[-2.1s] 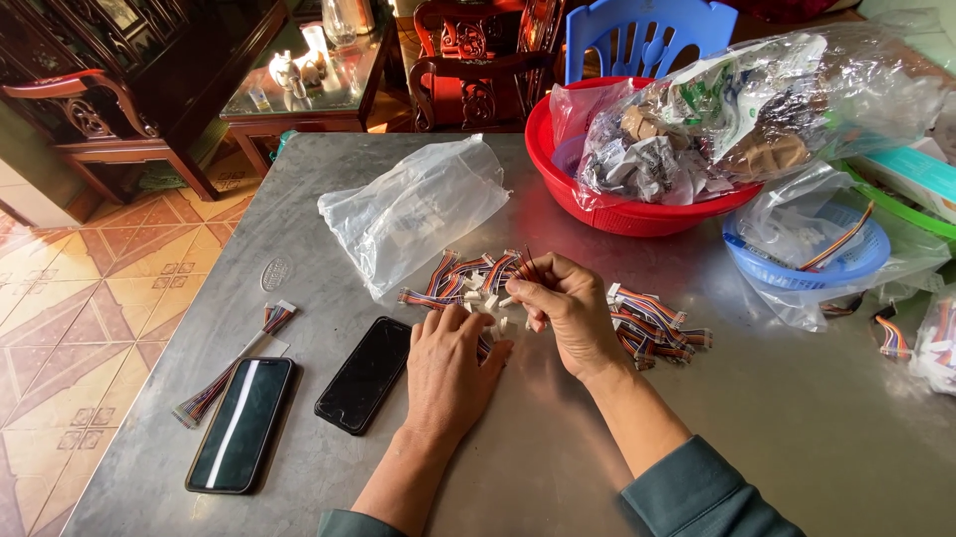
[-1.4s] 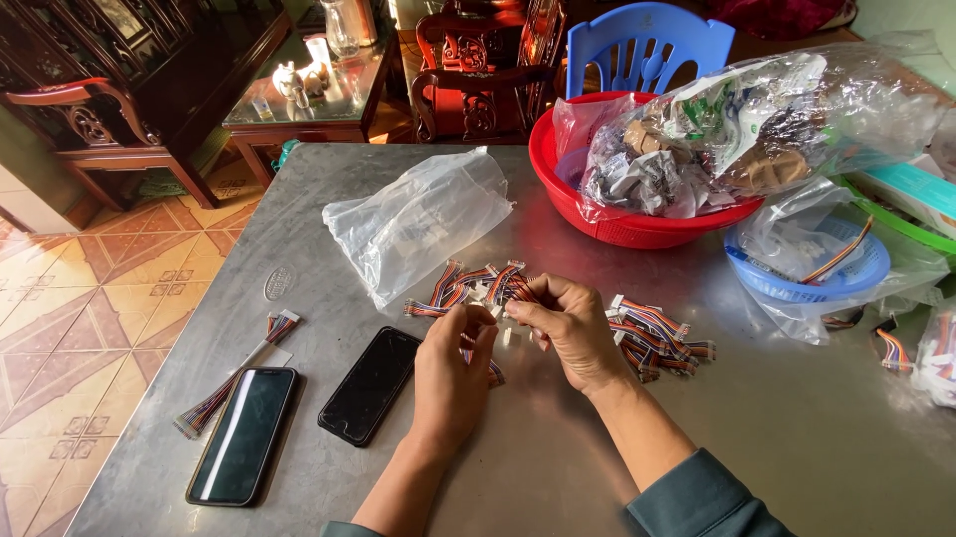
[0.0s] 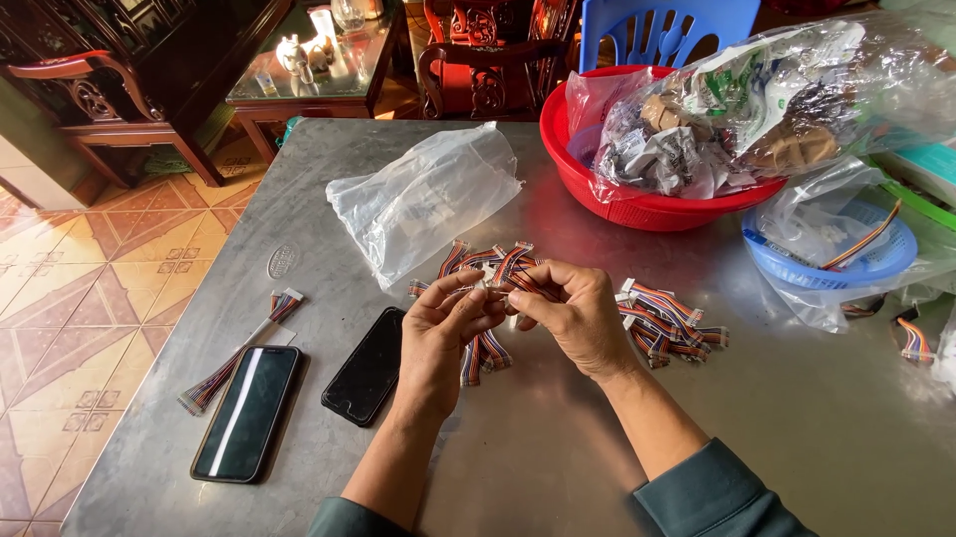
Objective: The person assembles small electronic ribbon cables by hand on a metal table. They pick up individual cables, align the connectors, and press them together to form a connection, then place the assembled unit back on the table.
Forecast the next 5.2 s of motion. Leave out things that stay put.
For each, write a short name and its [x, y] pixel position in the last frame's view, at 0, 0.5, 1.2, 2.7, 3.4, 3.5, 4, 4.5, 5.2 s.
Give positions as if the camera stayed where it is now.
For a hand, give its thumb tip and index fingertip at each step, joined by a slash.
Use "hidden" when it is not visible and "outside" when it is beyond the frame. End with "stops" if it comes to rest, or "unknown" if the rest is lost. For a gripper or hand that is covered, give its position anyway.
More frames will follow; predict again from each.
left hand: [480, 291]/[482, 272] [488, 298]/[486, 269] [491, 300]/[489, 270] [491, 298]/[486, 282] [487, 292]/[489, 291] [489, 292]/[492, 289] [495, 304]/[493, 278] [495, 304]/[493, 276] [487, 302]/[489, 274]

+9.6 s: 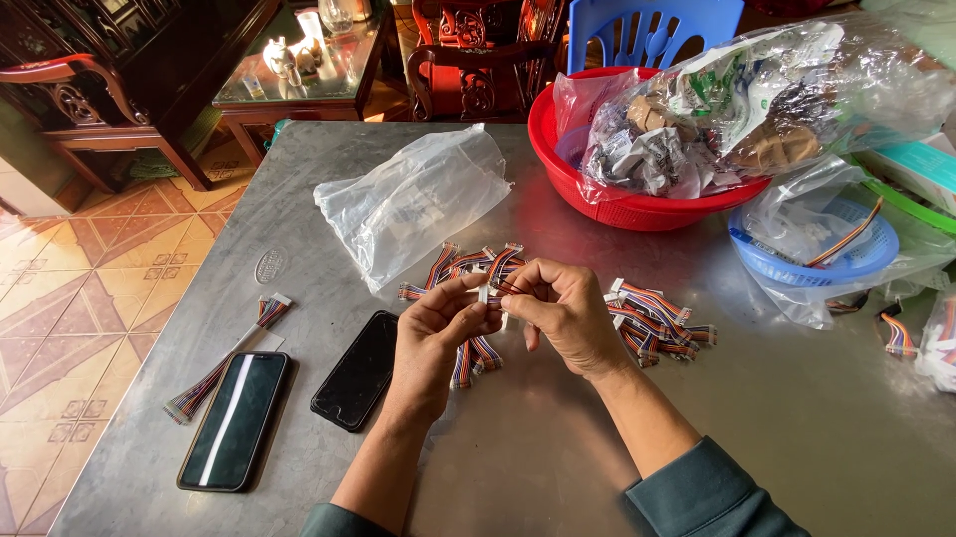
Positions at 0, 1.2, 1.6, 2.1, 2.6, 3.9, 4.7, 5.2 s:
right hand: [504, 304]/[512, 304] [501, 299]/[509, 302] [496, 298]/[503, 297] [498, 299]/[506, 300] [496, 299]/[503, 299] [493, 298]/[502, 298] [484, 302]/[486, 299] [493, 299]/[500, 297]

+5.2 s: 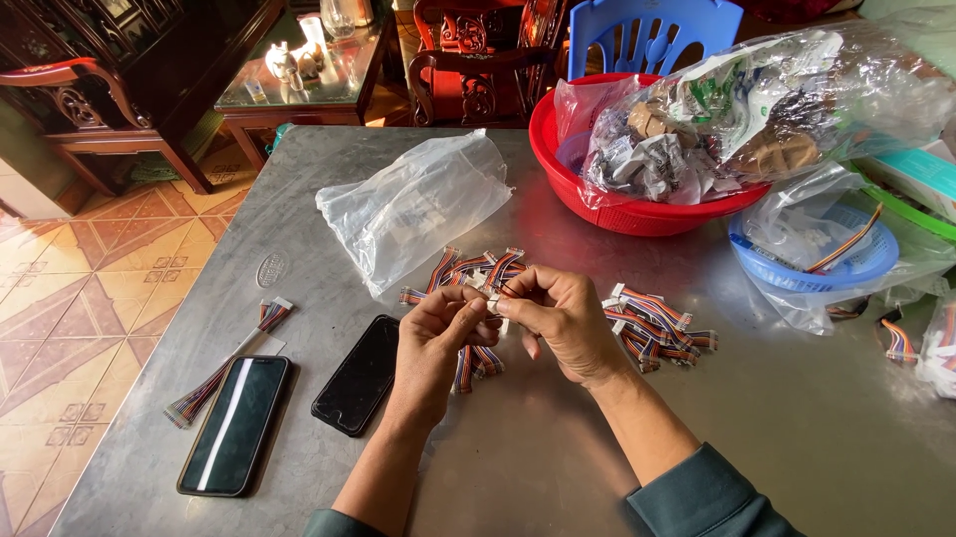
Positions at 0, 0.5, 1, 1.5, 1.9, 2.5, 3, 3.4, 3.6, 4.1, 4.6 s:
left hand: [481, 300]/[486, 300] [490, 315]/[487, 286] [490, 313]/[486, 284] [487, 311]/[484, 283] [485, 312]/[483, 281] [485, 309]/[484, 280] [488, 313]/[482, 285] [478, 304]/[476, 286] [480, 306]/[478, 290] [478, 301]/[480, 296] [487, 312]/[486, 292]

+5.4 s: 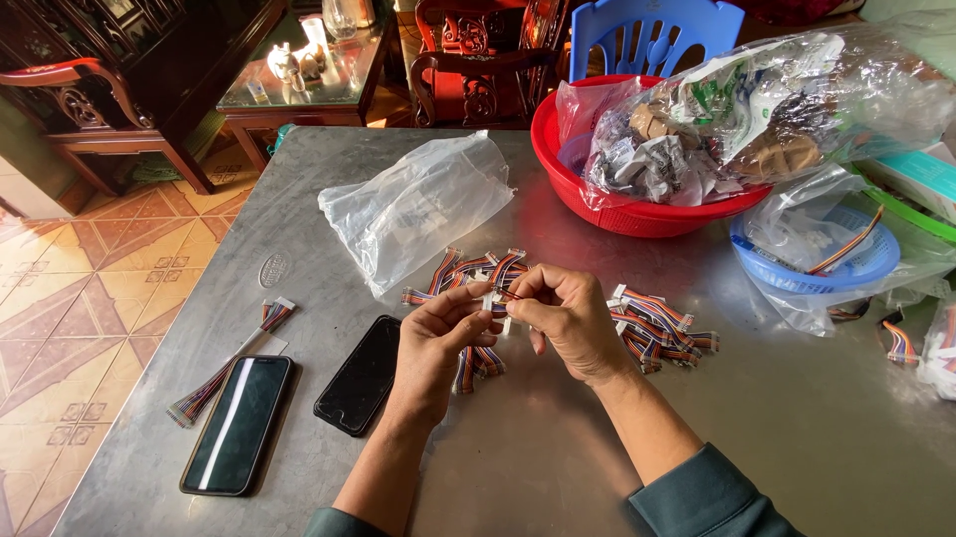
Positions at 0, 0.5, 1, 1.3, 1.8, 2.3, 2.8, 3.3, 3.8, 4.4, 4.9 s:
right hand: [508, 308]/[517, 310] [510, 307]/[517, 309] [510, 310]/[518, 311] [511, 306]/[518, 309] [512, 302]/[517, 308] [506, 302]/[514, 308] [501, 305]/[509, 306] [501, 304]/[509, 306] [500, 306]/[507, 305] [491, 307]/[495, 301] [492, 307]/[496, 304]

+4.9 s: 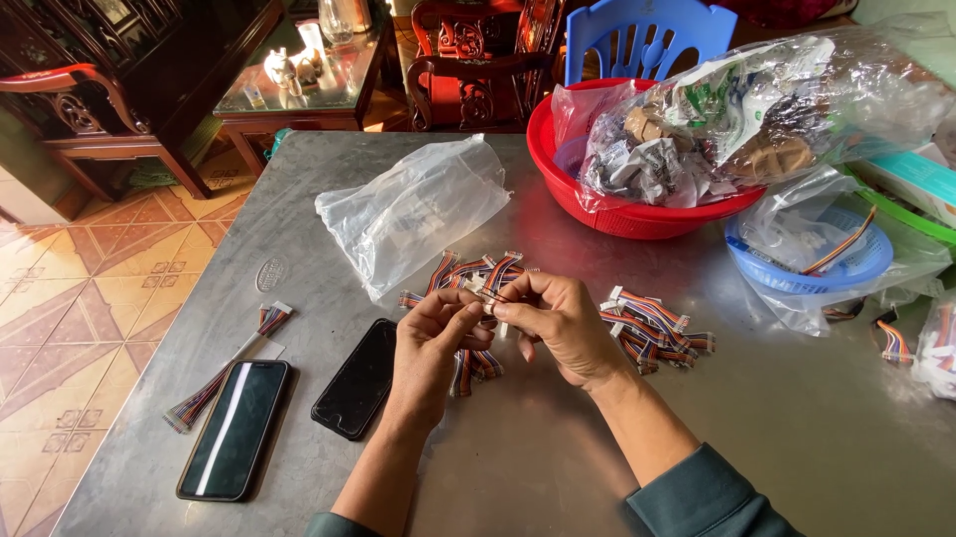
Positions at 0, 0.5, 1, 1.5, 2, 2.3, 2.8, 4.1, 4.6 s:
right hand: [489, 309]/[492, 307] [503, 306]/[507, 306] [507, 309]/[515, 312] [505, 307]/[511, 312] [501, 307]/[508, 312] [496, 305]/[506, 311] [498, 304]/[503, 307] stops

